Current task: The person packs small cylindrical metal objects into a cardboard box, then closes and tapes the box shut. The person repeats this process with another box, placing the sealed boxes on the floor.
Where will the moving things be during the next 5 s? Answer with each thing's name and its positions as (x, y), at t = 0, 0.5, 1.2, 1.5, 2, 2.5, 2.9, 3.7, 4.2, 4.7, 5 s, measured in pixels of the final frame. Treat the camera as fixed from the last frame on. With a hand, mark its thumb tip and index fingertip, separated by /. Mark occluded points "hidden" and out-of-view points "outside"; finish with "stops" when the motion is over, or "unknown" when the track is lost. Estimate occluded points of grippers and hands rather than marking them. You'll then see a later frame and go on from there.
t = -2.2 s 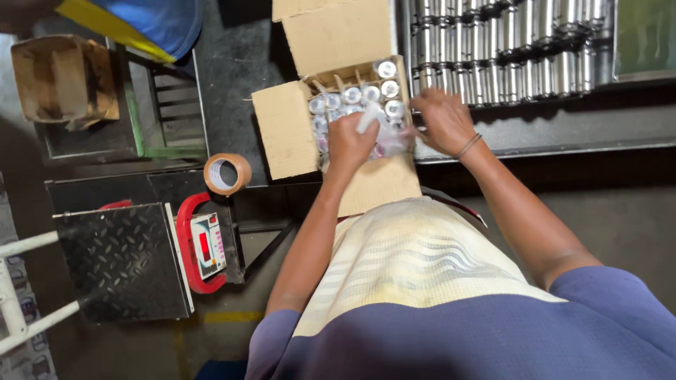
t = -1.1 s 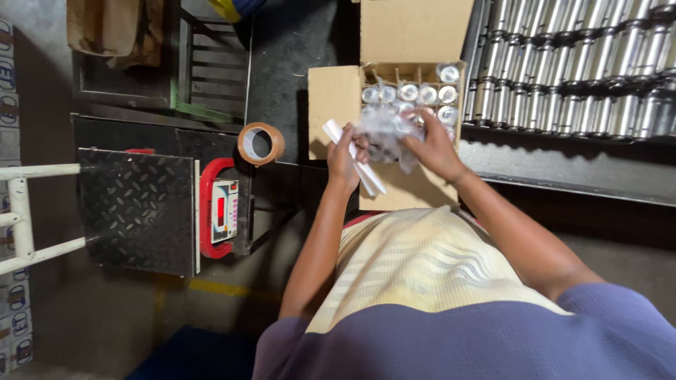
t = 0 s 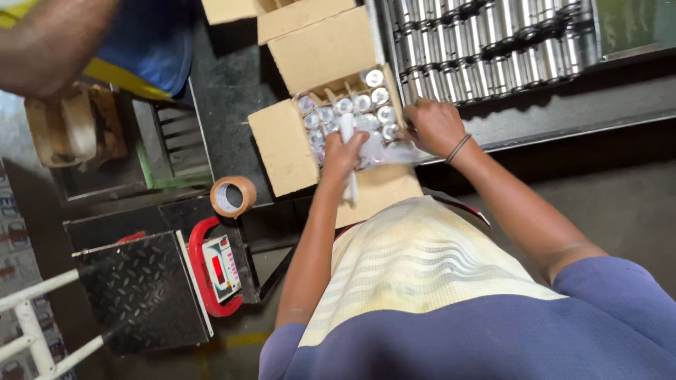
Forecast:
folded bundle of plastic bags: (349, 156) (342, 135) (329, 172) (341, 186) (361, 178) (360, 167) (342, 152) (361, 146) (341, 166) (333, 164) (336, 189)
metal cylinder: hidden hidden (370, 138) (334, 101) (324, 95) stops
metal cylinder: hidden hidden hidden hidden hidden hidden hidden (391, 132) (372, 149) (366, 163) (361, 79)
clear plastic bag: (389, 152) (350, 121) (345, 137) (324, 99) stops
clear plastic bag: hidden hidden hidden hidden hidden (381, 135) (379, 138) (325, 143) (366, 147) (360, 155) (349, 72)
left hand: (367, 134)/(363, 136) (356, 126)/(350, 130) (318, 143)/(326, 149) (337, 161)/(341, 161) (358, 159)/(365, 151) (362, 142)/(364, 138) (368, 138)/(367, 139) (371, 139)/(368, 134) (350, 137)/(357, 143) (327, 140)/(335, 138) (333, 160)/(338, 159)

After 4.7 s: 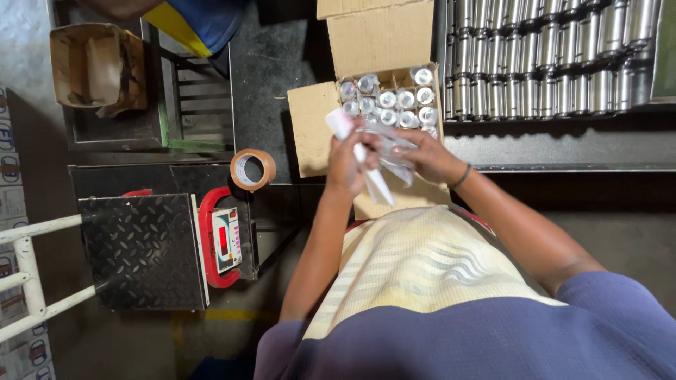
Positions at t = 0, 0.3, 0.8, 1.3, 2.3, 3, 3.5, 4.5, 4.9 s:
cardboard box: (389, 118) (389, 118) (389, 118) (389, 118) (389, 118) (389, 118) (394, 125) (374, 172) (367, 168)
folded bundle of plastic bags: (360, 154) (356, 180) (396, 167) (393, 136) (389, 154) (333, 193) (354, 193) (334, 181) (344, 188)
metal cylinder: (395, 158) (405, 74) (390, 84) (390, 84) (390, 84) (390, 84) (390, 84) hidden hidden
metal cylinder: hidden hidden hidden hidden (421, 163) (410, 80) (417, 91) hidden hidden
clear plastic bag: (391, 150) (395, 65) (390, 84) (390, 84) (390, 84) (390, 84) (390, 84) hidden hidden
clear plastic bag: hidden hidden hidden (402, 114) (416, 148) (410, 80) (417, 91) hidden hidden
left hand: (359, 129)/(368, 128) (358, 150)/(363, 150) (387, 138)/(389, 130) (417, 139)/(412, 140) (400, 131)/(405, 133) (350, 184)/(345, 182) (369, 176)/(372, 179) (351, 168)/(352, 139) (360, 172)/(355, 157)
right hand: (400, 145)/(387, 135) (412, 89)/(419, 65) (407, 141)/(411, 139) (507, 127)/(517, 101) (429, 139)/(419, 138) (406, 82)/(422, 68) (457, 177)/(457, 187) (407, 190)/(428, 153) (379, 184)/(378, 151)

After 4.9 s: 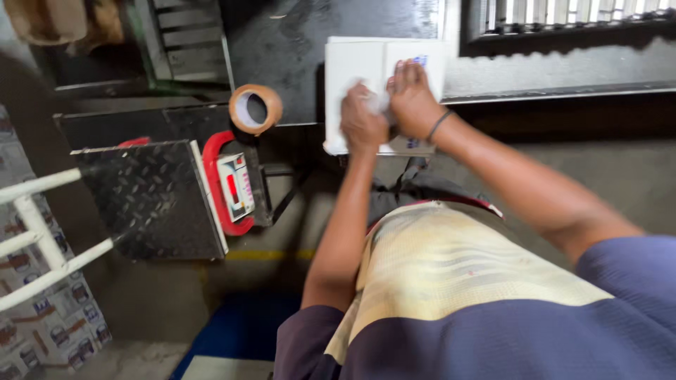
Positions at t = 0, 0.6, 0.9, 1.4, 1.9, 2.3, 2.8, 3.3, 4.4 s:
cardboard box: (382, 95) (385, 86) (385, 95) (385, 95) (385, 95) (385, 95) (383, 93) (393, 72) (424, 80)
roll of brown packing tape: (255, 109) (276, 104) (401, 79) (400, 76) (409, 83) (393, 77) hidden hidden (291, 87)
folded bundle of plastic bags: (354, 121) (358, 132) (364, 129) (364, 125) (375, 132) (370, 132) (356, 173) (377, 155) hidden
left hand: (371, 101)/(365, 83) (407, 110)/(399, 85) (405, 110)/(396, 87) (405, 108)/(394, 81) (417, 116)/(385, 95) (410, 112)/(381, 100) (389, 131)/(373, 122) (385, 158)/(380, 152) (373, 126)/(378, 125)
right hand: (394, 115)/(393, 74) (301, 114)/(291, 98) (416, 98)/(422, 69) (406, 94)/(414, 58) (388, 32)/(391, 23) (350, 29)/(361, 28) (330, 45)/(332, 32) (378, 132)/(377, 142) (448, 9)/(455, 8)

